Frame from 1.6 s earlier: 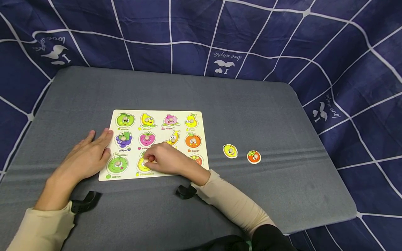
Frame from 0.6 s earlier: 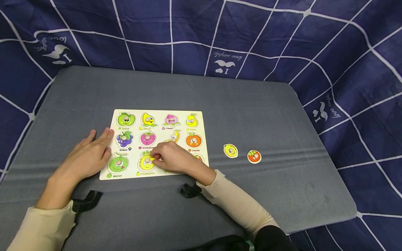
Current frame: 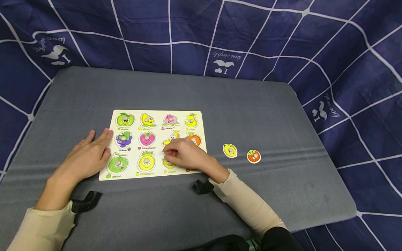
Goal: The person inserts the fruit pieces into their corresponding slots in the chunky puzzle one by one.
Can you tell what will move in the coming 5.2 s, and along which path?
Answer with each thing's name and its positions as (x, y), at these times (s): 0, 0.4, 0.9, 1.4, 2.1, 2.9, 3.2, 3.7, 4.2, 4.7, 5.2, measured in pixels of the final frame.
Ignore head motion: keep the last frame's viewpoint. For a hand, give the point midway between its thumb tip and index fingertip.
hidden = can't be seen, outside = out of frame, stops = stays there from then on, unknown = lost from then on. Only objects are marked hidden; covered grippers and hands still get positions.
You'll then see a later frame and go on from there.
yellow lemon puzzle piece: (230, 151) (230, 151) (230, 151) (230, 151) (230, 151) (230, 150) (230, 150) (228, 149) (221, 149) (213, 150) (204, 151)
right hand: (161, 157) (176, 153) (196, 150) (214, 147) (230, 146) (230, 152) (230, 152) (227, 152) (220, 152) (211, 152) (203, 153)

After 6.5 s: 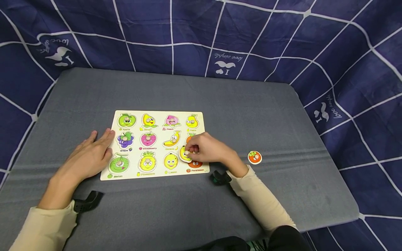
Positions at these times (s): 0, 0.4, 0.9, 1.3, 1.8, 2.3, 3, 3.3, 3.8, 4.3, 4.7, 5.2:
yellow lemon puzzle piece: (187, 154) (179, 157) (174, 160) stops
right hand: (184, 155) (177, 158) (172, 162) (169, 163) (168, 163) (172, 162) (190, 154) (200, 153) (216, 154) (230, 153) (238, 152) (250, 153)

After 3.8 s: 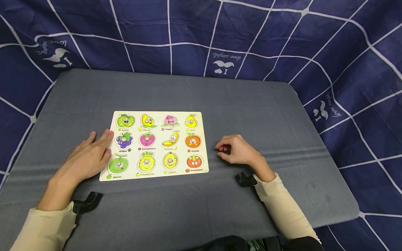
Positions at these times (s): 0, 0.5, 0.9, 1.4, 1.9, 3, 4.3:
orange persimmon puzzle piece: (253, 157) (253, 157) (253, 157) (253, 157) (253, 157) (252, 156) (226, 153)
right hand: (215, 153) (229, 152) (237, 152) (249, 152) (253, 156) (254, 158) (228, 156)

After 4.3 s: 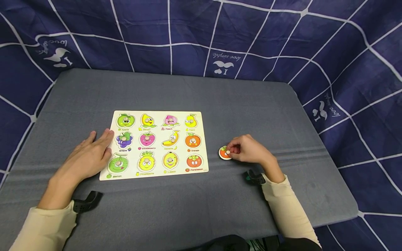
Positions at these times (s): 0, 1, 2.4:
orange persimmon puzzle piece: (225, 153) (205, 158) (194, 161)
right hand: (228, 155) (206, 160) (193, 163)

